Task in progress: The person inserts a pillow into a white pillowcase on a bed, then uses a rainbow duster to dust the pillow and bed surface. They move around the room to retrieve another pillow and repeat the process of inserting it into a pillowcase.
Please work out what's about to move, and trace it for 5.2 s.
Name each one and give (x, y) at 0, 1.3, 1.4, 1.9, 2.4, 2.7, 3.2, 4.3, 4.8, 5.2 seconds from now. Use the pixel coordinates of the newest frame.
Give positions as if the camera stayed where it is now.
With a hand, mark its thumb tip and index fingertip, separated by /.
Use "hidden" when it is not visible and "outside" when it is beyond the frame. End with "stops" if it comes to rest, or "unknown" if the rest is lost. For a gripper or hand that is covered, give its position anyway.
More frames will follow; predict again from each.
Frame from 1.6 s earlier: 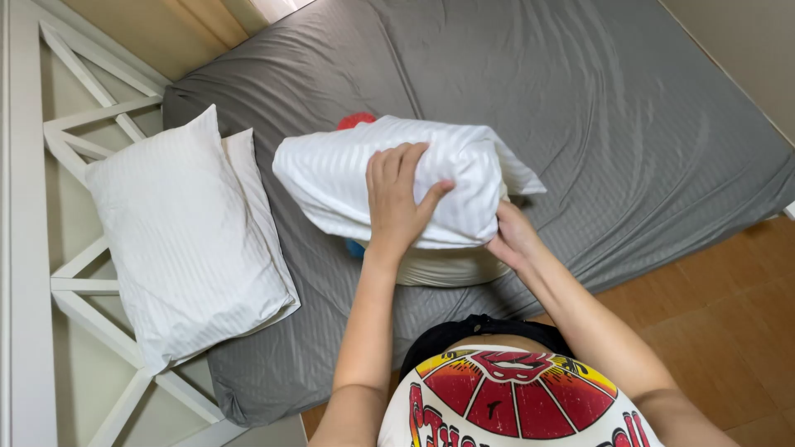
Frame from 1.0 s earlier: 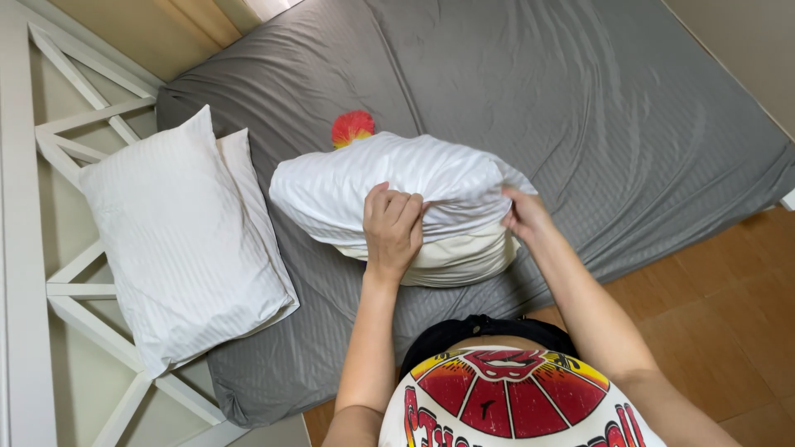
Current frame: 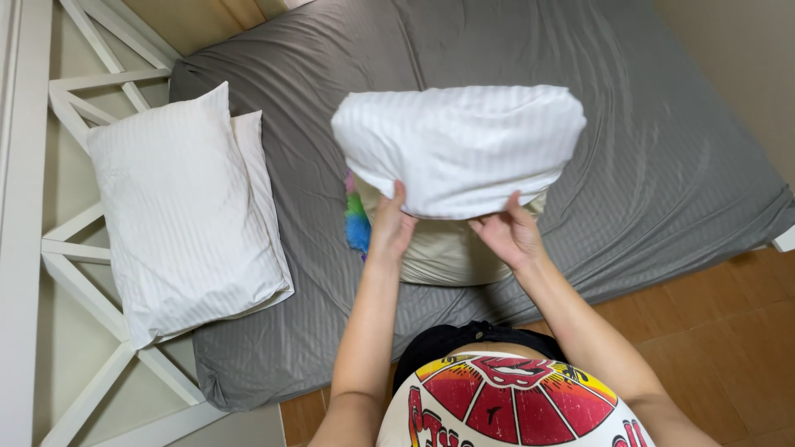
white striped pillowcase: (457, 147) (481, 167) (488, 163) (489, 161) (492, 164) (488, 165) (494, 173) (491, 151) (488, 152) (500, 160)
cream pillow: (447, 236) (461, 245) (465, 242) (468, 240) (469, 242) (466, 243) (471, 251) (470, 235) (470, 237) (470, 250)
left hand: (397, 181)/(404, 169) (436, 191)/(436, 174) (432, 186)/(443, 172) (444, 185)/(434, 167) (444, 186)/(463, 172) (428, 203)/(444, 176) (406, 198)/(451, 175) (447, 177)/(462, 164) (432, 184)/(454, 171) (434, 187)/(463, 173)
right hand: (517, 189)/(487, 172) (504, 192)/(480, 182) (524, 190)/(486, 173) (512, 187)/(491, 172) (531, 190)/(499, 164) (520, 187)/(497, 173) (535, 196)/(499, 176) (529, 169)/(504, 153) (524, 199)/(505, 174) (580, 202)/(521, 161)

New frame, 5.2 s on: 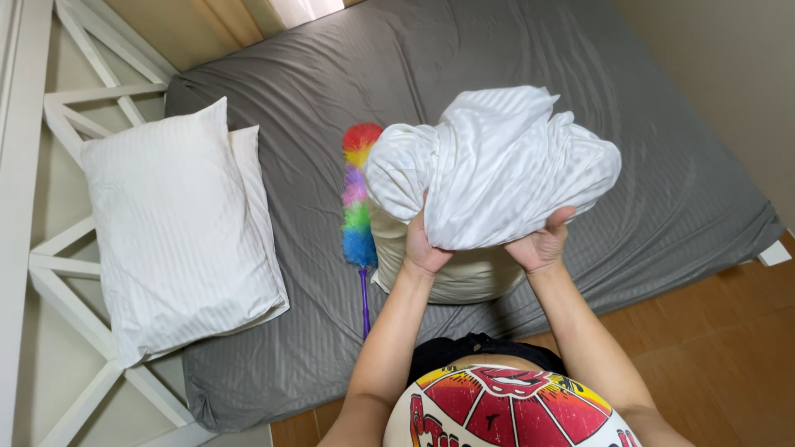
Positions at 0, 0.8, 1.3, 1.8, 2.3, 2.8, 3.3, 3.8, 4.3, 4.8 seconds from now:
white striped pillowcase: (493, 170) (521, 150) (562, 159) (556, 160) (546, 168) (527, 177) (526, 175) (541, 184) (516, 186) (536, 168)
cream pillow: (462, 258) (474, 238) (480, 244) (474, 249) (470, 257) (456, 267) (457, 268) (460, 280) (452, 286) (463, 271)
left hand: (428, 195)/(456, 182) (426, 156)/(419, 160) (470, 192)/(468, 198) (461, 166)/(453, 179) (435, 179)/(443, 179) (428, 199)/(433, 185) (413, 202)/(424, 192) (413, 215)/(414, 216) (412, 234)/(413, 224) (445, 214)/(447, 211)
right hand: (571, 213)/(512, 172) (593, 189)/(553, 170) (502, 209)/(488, 194) (493, 215)/(486, 197) (501, 224)/(494, 212) (480, 245)/(477, 252) (449, 186)/(460, 139) (474, 183)/(511, 154) (425, 218)/(431, 185) (467, 161)/(474, 159)

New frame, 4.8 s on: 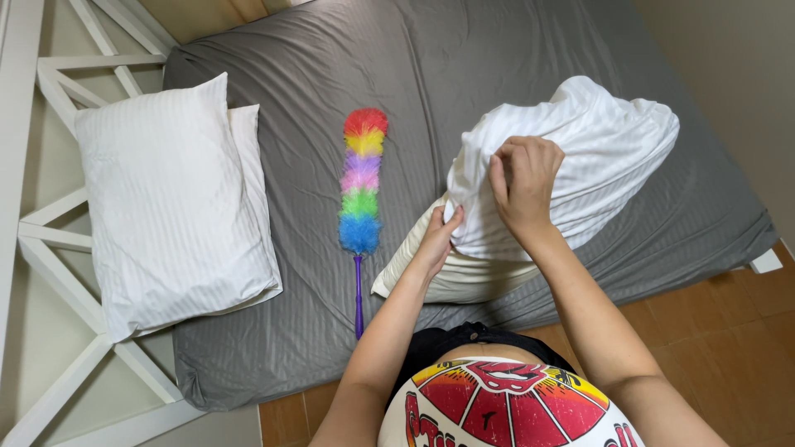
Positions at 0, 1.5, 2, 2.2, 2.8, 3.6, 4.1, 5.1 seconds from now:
white striped pillowcase: (559, 168) (524, 157) (501, 159) (501, 162) (449, 206) (434, 191) (408, 190) (397, 181)
cream pillow: (475, 268) (465, 252) (474, 253) (473, 257) (468, 291) (455, 271) stops
left hand: (458, 208)/(459, 205) (432, 213)/(426, 219) (426, 252)/(420, 252) (413, 227)/(406, 229) (460, 211)/(452, 183) (428, 186)/(429, 180) (467, 189)/(461, 175) (486, 239)/(486, 233)
right hand: (491, 157)/(498, 156) (493, 223)/(495, 221) (581, 152)/(576, 142) (561, 166)/(559, 162) (599, 147)/(577, 141) (555, 185)/(548, 190) (522, 204)/(520, 189) (498, 192)/(497, 195)

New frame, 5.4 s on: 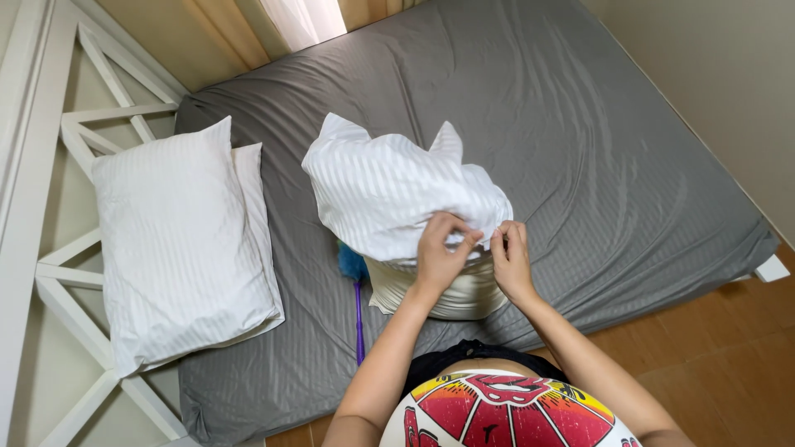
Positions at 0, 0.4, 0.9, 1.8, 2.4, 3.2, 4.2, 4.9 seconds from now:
white striped pillowcase: (400, 196) (402, 200) (411, 205) (405, 222) (398, 238) (413, 217) (422, 219) (414, 222)
cream pillow: (447, 286) (445, 282) (447, 292) (446, 314) (444, 327) (449, 305) (457, 311) (458, 304)
left hand: (480, 235)/(468, 231) (443, 190)/(431, 191) (438, 202)/(434, 204) (422, 225)/(410, 218) (360, 227)/(357, 230) (402, 202)/(393, 202) (465, 213)/(440, 183) (436, 214)/(418, 202)
right hand: (494, 233)/(496, 233) (502, 230)/(503, 232) (514, 217)/(515, 224) (531, 198)/(530, 218) (507, 266)/(507, 273) (516, 241)/(520, 247) (521, 246)/(522, 245) (510, 216)/(512, 207)

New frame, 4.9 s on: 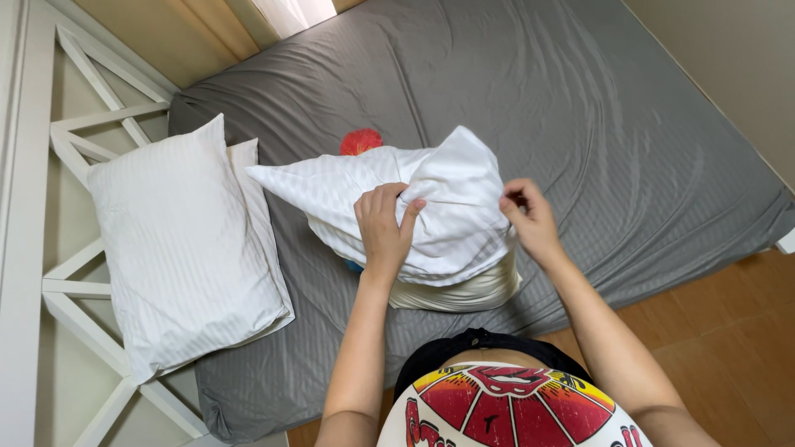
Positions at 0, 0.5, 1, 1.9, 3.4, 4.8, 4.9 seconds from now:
white striped pillowcase: (404, 211) (408, 190) (463, 185) (515, 189) (493, 210) (427, 171) (427, 177)
cream pillow: (453, 292) (442, 275) (450, 281) (458, 270) (445, 290) (454, 268) (457, 272)
left hand: (424, 202)/(405, 191) (419, 201)/(401, 185) (406, 210)/(390, 196) (385, 181)/(383, 181) (373, 202)/(369, 204) (402, 244)/(410, 239) (407, 248)/(411, 245)
right hand: (503, 199)/(505, 189) (522, 201)/(526, 195) (469, 207)/(496, 161) (598, 169)/(600, 187) (517, 151)/(514, 159) (522, 192)/(512, 202) (512, 205)/(500, 209)

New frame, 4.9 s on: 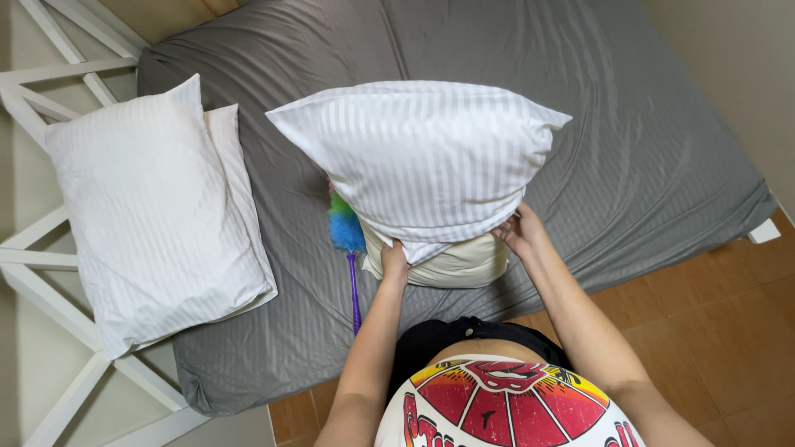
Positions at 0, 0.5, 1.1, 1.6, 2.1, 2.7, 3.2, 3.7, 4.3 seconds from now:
white striped pillowcase: (425, 159) (406, 153) (396, 171) (440, 199) (410, 240) (417, 243) (447, 275) (456, 275) (461, 294)
cream pillow: (447, 261) (438, 270) (513, 262) (615, 214) (556, 200) (444, 149) (467, 172) (457, 157) (441, 193)
left hand: (397, 233)/(401, 229) (493, 158)/(439, 101) (287, 87)/(278, 84) (254, 161)/(250, 163) (477, 210)/(469, 188) (382, 201)/(342, 177) (427, 228)/(422, 222) (442, 225)/(440, 182) (466, 134)/(447, 127)
right hand: (511, 198)/(498, 200) (471, 217)/(457, 201) (555, 196)/(545, 195) (628, 155)/(616, 159) (453, 203)/(457, 201) (499, 213)/(495, 213) (462, 248)/(476, 245) (482, 237)/(476, 236) (485, 276)/(472, 265)

